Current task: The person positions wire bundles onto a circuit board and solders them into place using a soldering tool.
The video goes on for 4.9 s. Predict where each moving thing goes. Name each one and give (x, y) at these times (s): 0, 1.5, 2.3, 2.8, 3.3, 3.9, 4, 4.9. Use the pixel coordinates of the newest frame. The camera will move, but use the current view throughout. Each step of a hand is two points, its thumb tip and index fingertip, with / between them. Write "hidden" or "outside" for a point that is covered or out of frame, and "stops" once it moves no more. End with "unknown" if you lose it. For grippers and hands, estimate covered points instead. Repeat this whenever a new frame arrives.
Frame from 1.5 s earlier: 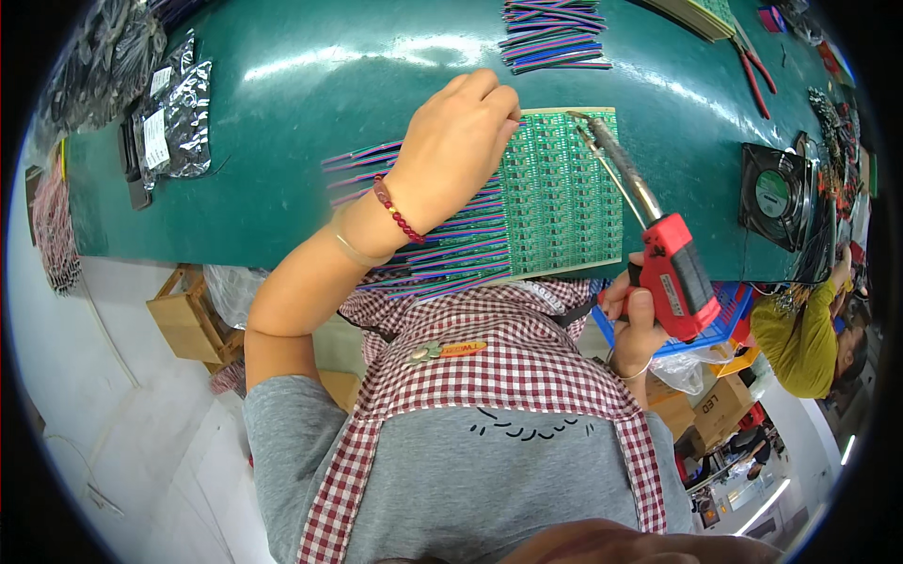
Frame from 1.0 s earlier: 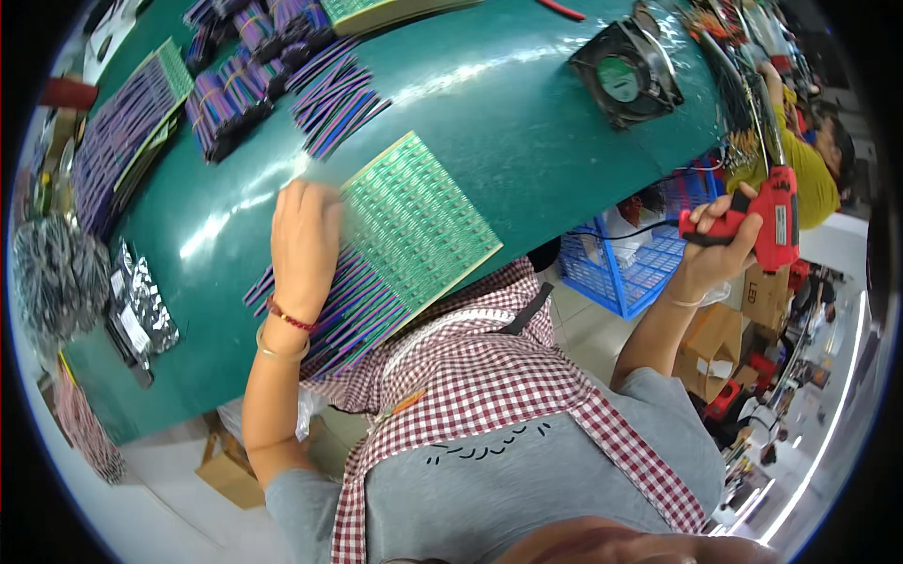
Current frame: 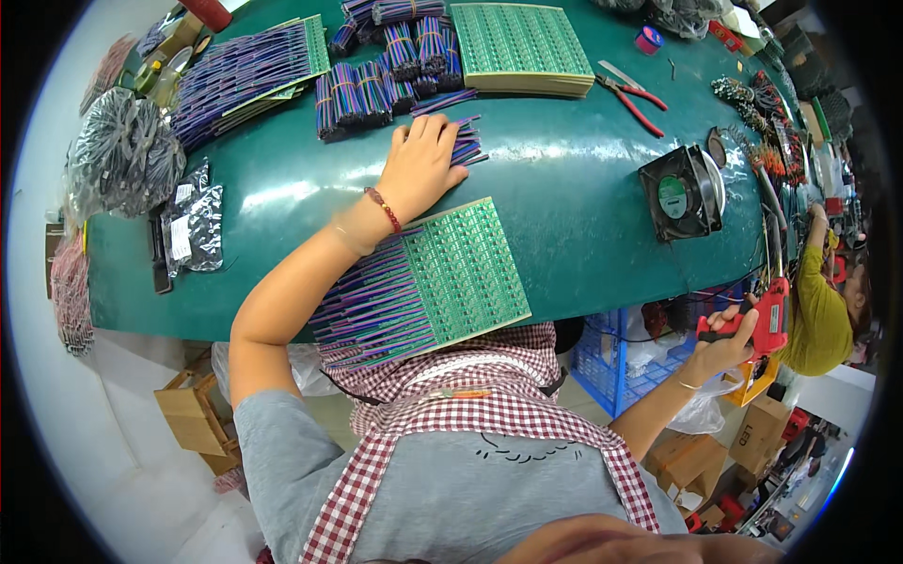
red soldering gun: (772, 307) (745, 299) (765, 304) (776, 307) (725, 294) (665, 257) (651, 260) (605, 276)
short multicolored ribbon wire: hidden hidden hidden hidden (459, 117) (458, 197) (453, 223) hidden
left hand: (465, 167)/(456, 114) (461, 115)/(457, 112) (502, 79)/(493, 65) (487, 101)/(485, 99) (456, 120)/(454, 113) (453, 196)/(452, 190) (449, 226)/(446, 221) (444, 233)/(447, 225)
right hand: (754, 309)/(754, 293) (733, 293)/(728, 266) unknown

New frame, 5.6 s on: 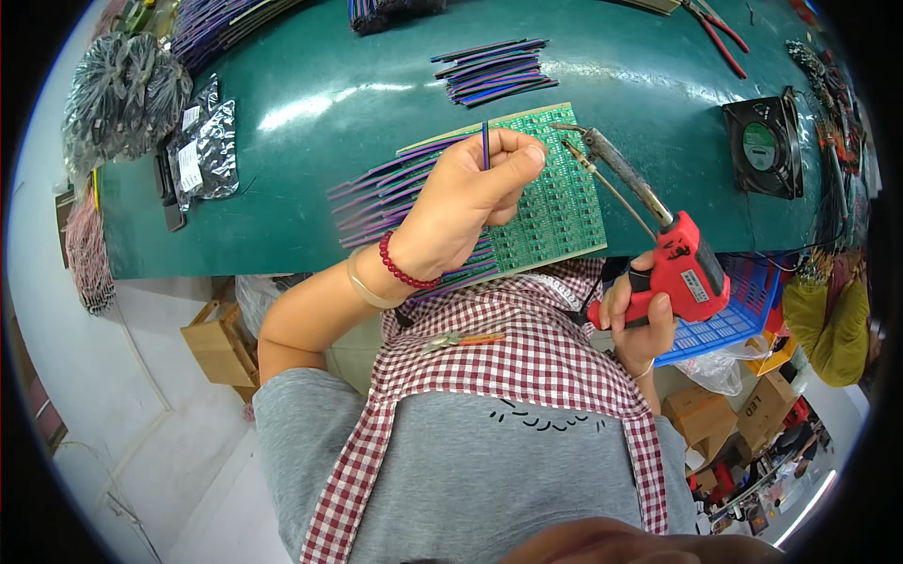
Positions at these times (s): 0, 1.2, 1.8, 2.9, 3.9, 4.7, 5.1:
red soldering gun: (684, 254) (749, 244) (735, 241) (761, 257) (791, 179) (784, 178) (784, 174)
short multicolored ribbon wire: (485, 145) (450, 190) (464, 186) (474, 192) (454, 198) (474, 186) (483, 180)
left hand: (540, 149)/(543, 159) (450, 183)/(455, 195) (465, 183)/(469, 195) (475, 188)/(480, 201) (456, 203)/(458, 209) (478, 188)/(479, 194) (485, 184)/(486, 190)
right hand: (667, 299)/(637, 256) (737, 260)/(764, 254) (729, 260)/(754, 251) (748, 265)/(773, 261) (787, 203)/(804, 187) (787, 210)/(798, 186) (787, 207)/(798, 184)

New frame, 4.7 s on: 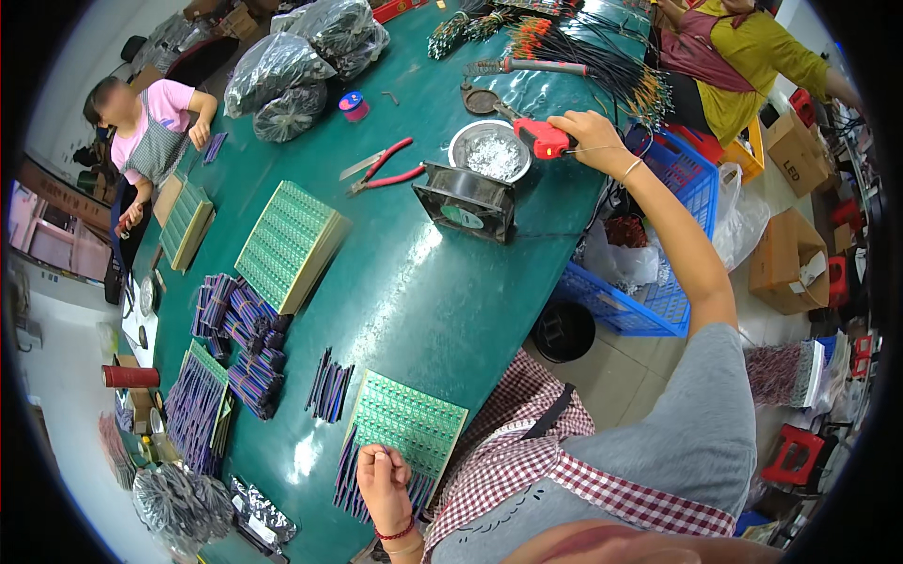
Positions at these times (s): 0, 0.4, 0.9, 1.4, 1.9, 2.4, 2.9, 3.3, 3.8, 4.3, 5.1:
red soldering gun: (540, 135) (535, 136) (532, 134) (534, 110) (580, 80) (574, 170) (478, 364) (475, 386) (485, 391) (500, 385) (502, 388)
short multicolored ribbon wire: (377, 451) (375, 446) (374, 445) (375, 446) (389, 439) (370, 438) (352, 435) (362, 428) stops
left hand: (380, 450)/(383, 452) (377, 447)/(381, 449) (376, 446)/(381, 448) (379, 448)/(382, 449) (401, 443)/(395, 440) (408, 440)/(404, 438) (371, 441)/(366, 437) (376, 436)/(371, 428) stops
right hand: (574, 140)/(550, 120) (570, 141)/(547, 122) (565, 136)/(542, 120) (547, 132)/(542, 111) (580, 113)/(567, 112) (587, 212)/(552, 208) (487, 401)/(479, 376) (484, 417)/(494, 418) (493, 428)/(489, 418) (507, 424)/(495, 414) (509, 425)/(493, 411)

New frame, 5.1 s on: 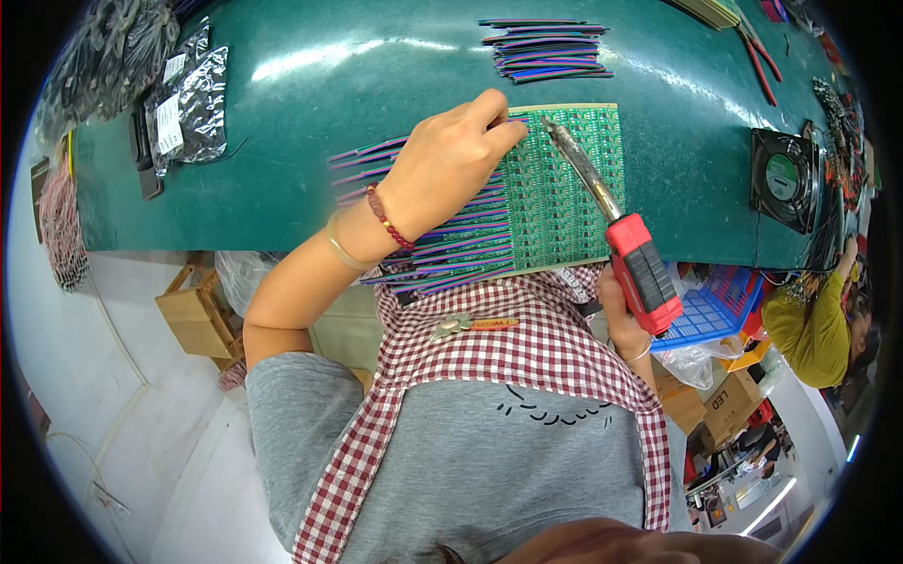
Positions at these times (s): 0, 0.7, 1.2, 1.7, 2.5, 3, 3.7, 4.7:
red soldering gun: (638, 261) (632, 260) (640, 262) (627, 260) (639, 266) (669, 268) (708, 274) (695, 265)
right hand: (595, 284)/(605, 261) (593, 287)/(599, 266) (596, 288)/(601, 266) (590, 290)/(595, 270) (595, 289)/(599, 274) (625, 287)/(634, 253) (672, 283)/(682, 252) (657, 281)/(659, 245)

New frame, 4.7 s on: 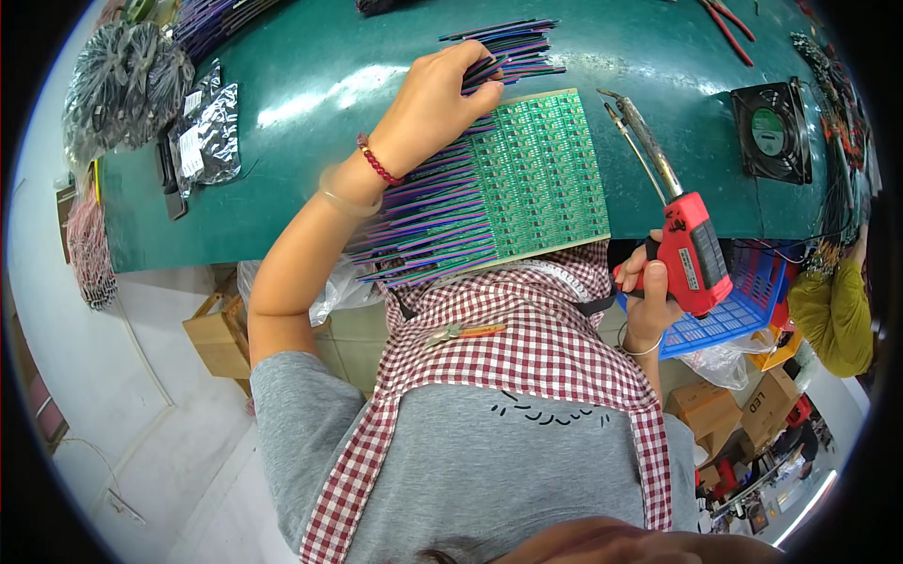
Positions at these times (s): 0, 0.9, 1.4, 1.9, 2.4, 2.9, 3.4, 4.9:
red soldering gun: (691, 241) (695, 227) (701, 232) (647, 237) (671, 232) (683, 235) (667, 241) (637, 249)
short multicolored ribbon wire: (481, 73) (523, 90) (501, 94) (483, 91) (508, 100) (479, 115) (486, 125) (485, 128)
left hand: (498, 85)/(486, 70) (521, 93)/(518, 85) (498, 91)/(492, 71) (479, 140)/(478, 130) (501, 102)/(495, 82) (470, 122)/(463, 111) (485, 155)/(485, 143) (475, 158)/(492, 147)
right hand: (653, 262)/(653, 227) (655, 248)/(656, 215) (662, 251)/(664, 217) (617, 269)/(614, 233) (638, 262)/(635, 226) (649, 261)/(646, 225) (635, 271)/(630, 234) (602, 282)/(605, 246)

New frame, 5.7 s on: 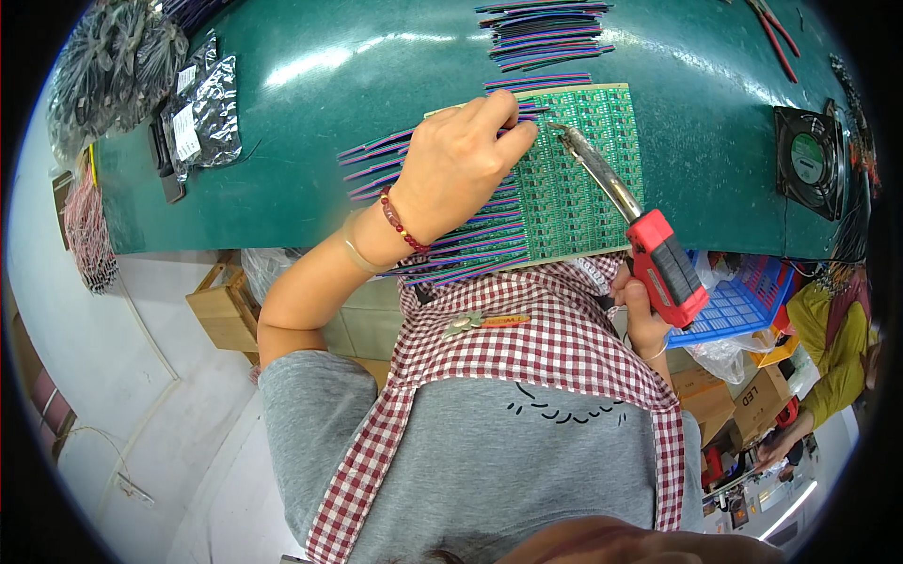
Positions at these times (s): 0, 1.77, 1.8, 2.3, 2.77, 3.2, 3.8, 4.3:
red soldering gun: (662, 255) (677, 258) (677, 258) (682, 258) (662, 258) (655, 259) (663, 262) (652, 260)
short multicolored ribbon wire: hidden hidden hidden (535, 129) (515, 132) stops
left hand: (506, 142)/(524, 133) (508, 119)/(505, 110) (508, 121)/(504, 111) (519, 135)/(523, 124) (507, 150)/(518, 143) (511, 150)/(522, 139) stops
right hand: (618, 284)/(616, 268) (638, 283)/(641, 243) (638, 282)/(642, 242) (646, 280)/(634, 281) (624, 285)/(620, 268) (615, 286)/(620, 260) (623, 290)/(630, 253) (611, 287)/(614, 270)

